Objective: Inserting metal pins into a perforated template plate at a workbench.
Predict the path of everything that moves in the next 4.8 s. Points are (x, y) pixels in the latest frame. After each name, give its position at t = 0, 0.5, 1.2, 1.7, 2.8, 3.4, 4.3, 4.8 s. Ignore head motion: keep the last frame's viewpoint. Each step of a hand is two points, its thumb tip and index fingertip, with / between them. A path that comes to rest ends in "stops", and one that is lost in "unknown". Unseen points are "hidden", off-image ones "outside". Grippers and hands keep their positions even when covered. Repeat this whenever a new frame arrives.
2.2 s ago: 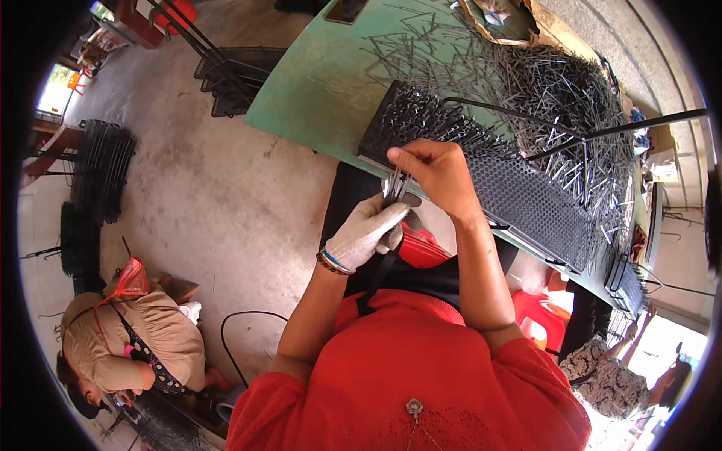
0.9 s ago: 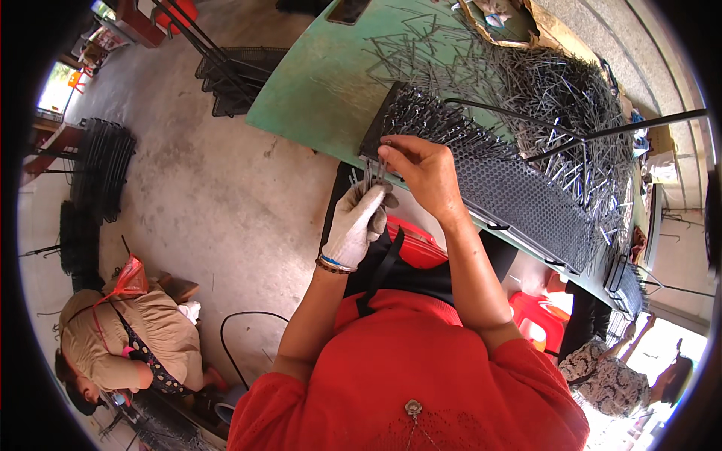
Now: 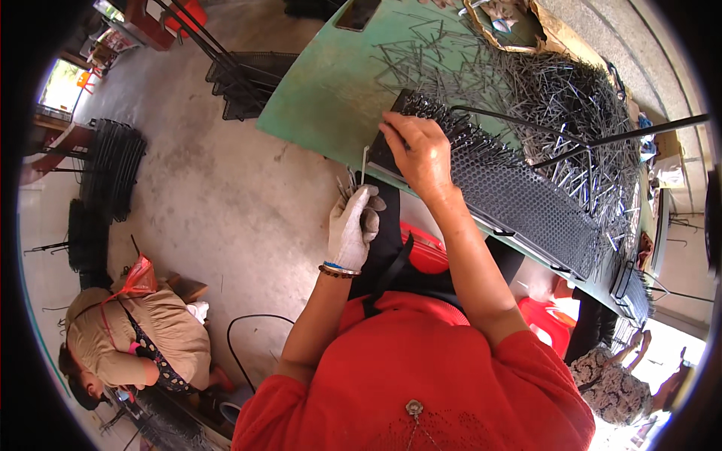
small bundle of metal pins: (352, 184) (355, 184) (382, 190) (385, 195) (395, 190) (387, 188) (383, 193) (387, 195)
left hand: (362, 191)/(372, 192) (366, 192)/(373, 193) (393, 204)/(405, 203) (395, 207)/(409, 204) (404, 205)/(413, 205) (398, 201)/(407, 200) (395, 205)/(399, 201) (400, 208)/(404, 203)
right hand: (388, 127)/(392, 114) (382, 137)/(383, 125) (415, 124)/(417, 112) (401, 135)/(400, 126) (422, 166)/(420, 164) (417, 170)/(416, 164) (433, 129)/(439, 114) (407, 138)/(405, 128)

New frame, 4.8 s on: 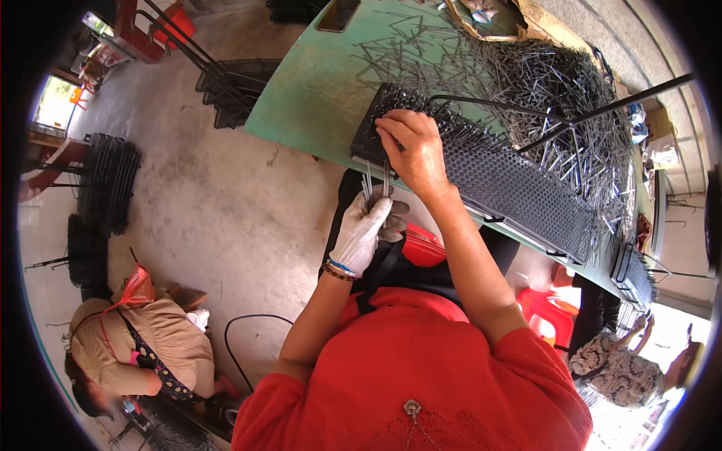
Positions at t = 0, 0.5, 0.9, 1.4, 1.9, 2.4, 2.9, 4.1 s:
small bundle of metal pins: (372, 187) (369, 181) (374, 188) (368, 185) (369, 184) (380, 187) (389, 192) (416, 204)
left hand: (385, 200)/(391, 194) (383, 191)/(390, 188) (387, 197)/(391, 191) (383, 196)/(387, 191) (381, 194)/(391, 190) (394, 200)/(402, 196) (403, 204)/(407, 203) (427, 216)/(433, 216)
right hand: (388, 129)/(385, 119) (399, 158)/(401, 155) (408, 123)/(413, 117) (397, 132)/(401, 125) (395, 150)/(398, 138) (395, 169)/(395, 161) (405, 174)/(407, 166) (432, 188)/(428, 182)

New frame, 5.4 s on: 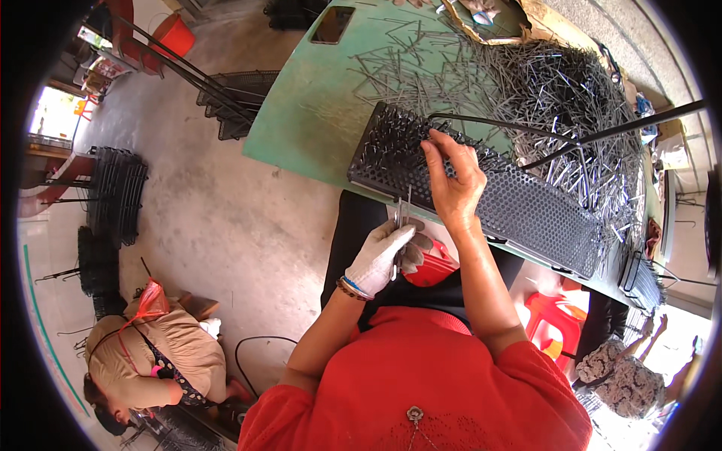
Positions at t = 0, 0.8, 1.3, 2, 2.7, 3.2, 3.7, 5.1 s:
small bundle of metal pins: (400, 216) (402, 217) (396, 214) (419, 213) (418, 214) (413, 212) (412, 209) (408, 205)
left hand: (408, 228)/(418, 227) (408, 231)/(418, 232) (405, 228)/(416, 228) (424, 228)/(438, 222) (423, 232)/(435, 224) (417, 229)/(429, 224) (415, 230)/(430, 224) (408, 224)/(423, 223)
right hand: (427, 148)/(432, 133) (418, 154)/(420, 140) (418, 162)/(419, 150) (454, 150)/(459, 147) (433, 157)/(438, 152) (434, 159)/(438, 155) (431, 178)/(437, 169) (418, 158)/(424, 148)

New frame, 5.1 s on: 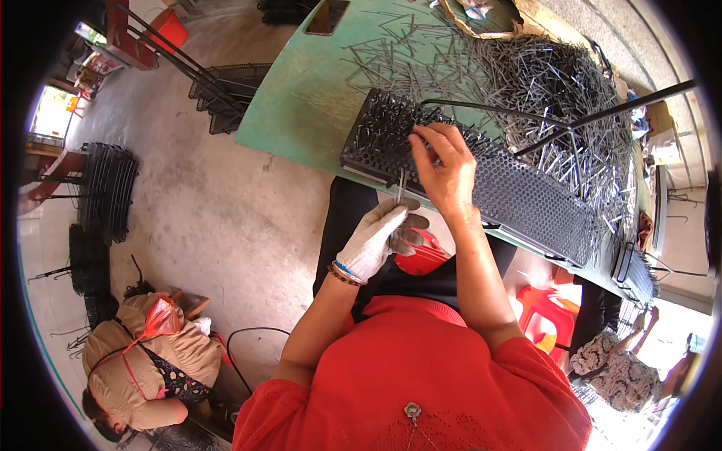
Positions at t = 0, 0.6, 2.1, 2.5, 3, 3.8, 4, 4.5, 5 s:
left hand: (401, 208)/(416, 207) (393, 203)/(412, 201) (395, 207)/(412, 203) (399, 206)/(415, 206) (397, 207)/(413, 205) (396, 207)/(413, 207) (398, 209)/(416, 210) (371, 193)/(374, 181) (373, 182)/(350, 166)
right hand: (411, 140)/(417, 131) (409, 158)/(409, 157) (397, 170)/(399, 161) (424, 127)/(428, 118) (403, 137)/(407, 128) (400, 156)/(407, 141) (395, 183)/(397, 175) (413, 130)/(416, 125) (398, 140)/(403, 132)

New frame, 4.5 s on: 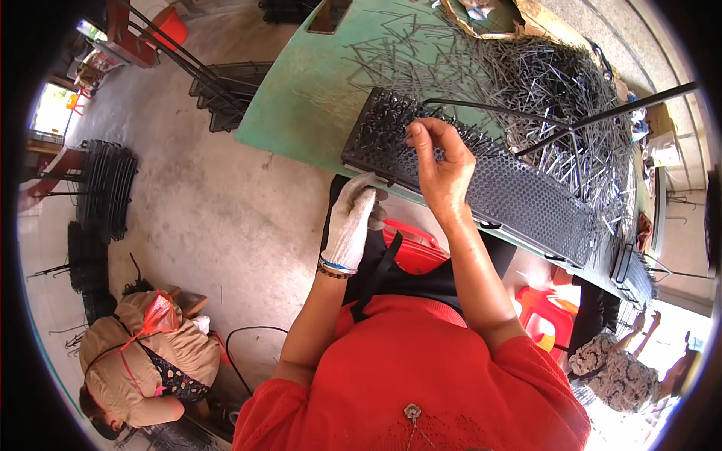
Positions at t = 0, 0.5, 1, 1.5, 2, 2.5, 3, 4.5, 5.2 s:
large handful of metal pins: hidden hidden hidden hidden hidden hidden hidden (429, 89) (445, 79)
left hand: (372, 192)/(375, 180) (373, 181)/(351, 164) (355, 167)/(335, 144) (361, 156)/(353, 130) (362, 149)/(354, 129) (329, 112)/(315, 89) (487, 90)/(486, 58) (401, 97)/(432, 69) (431, 90)/(458, 56)
right hand: (415, 129)/(418, 124) (399, 138)/(405, 131) (402, 155)/(393, 141) (415, 158)/(403, 141) (482, 187)/(485, 172) (487, 203)/(493, 191) (485, 207)/(492, 194) stops

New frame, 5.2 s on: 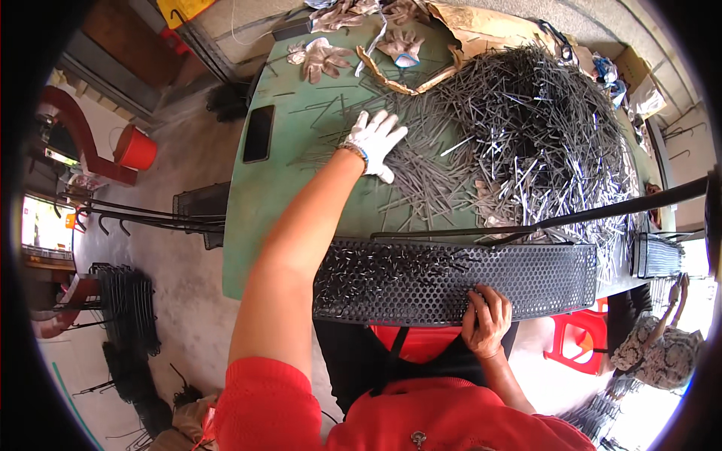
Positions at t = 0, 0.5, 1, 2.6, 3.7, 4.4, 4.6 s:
large handful of metal pins: (397, 161) (413, 170) (404, 178) (356, 167) (362, 163) (327, 143) (342, 149)
left hand: (386, 180)/(402, 127) (400, 188)/(417, 146) (404, 185)/(411, 171) (364, 196)/(338, 139) (356, 172)/(348, 159) (351, 149)/(342, 145) (361, 154)/(355, 147)

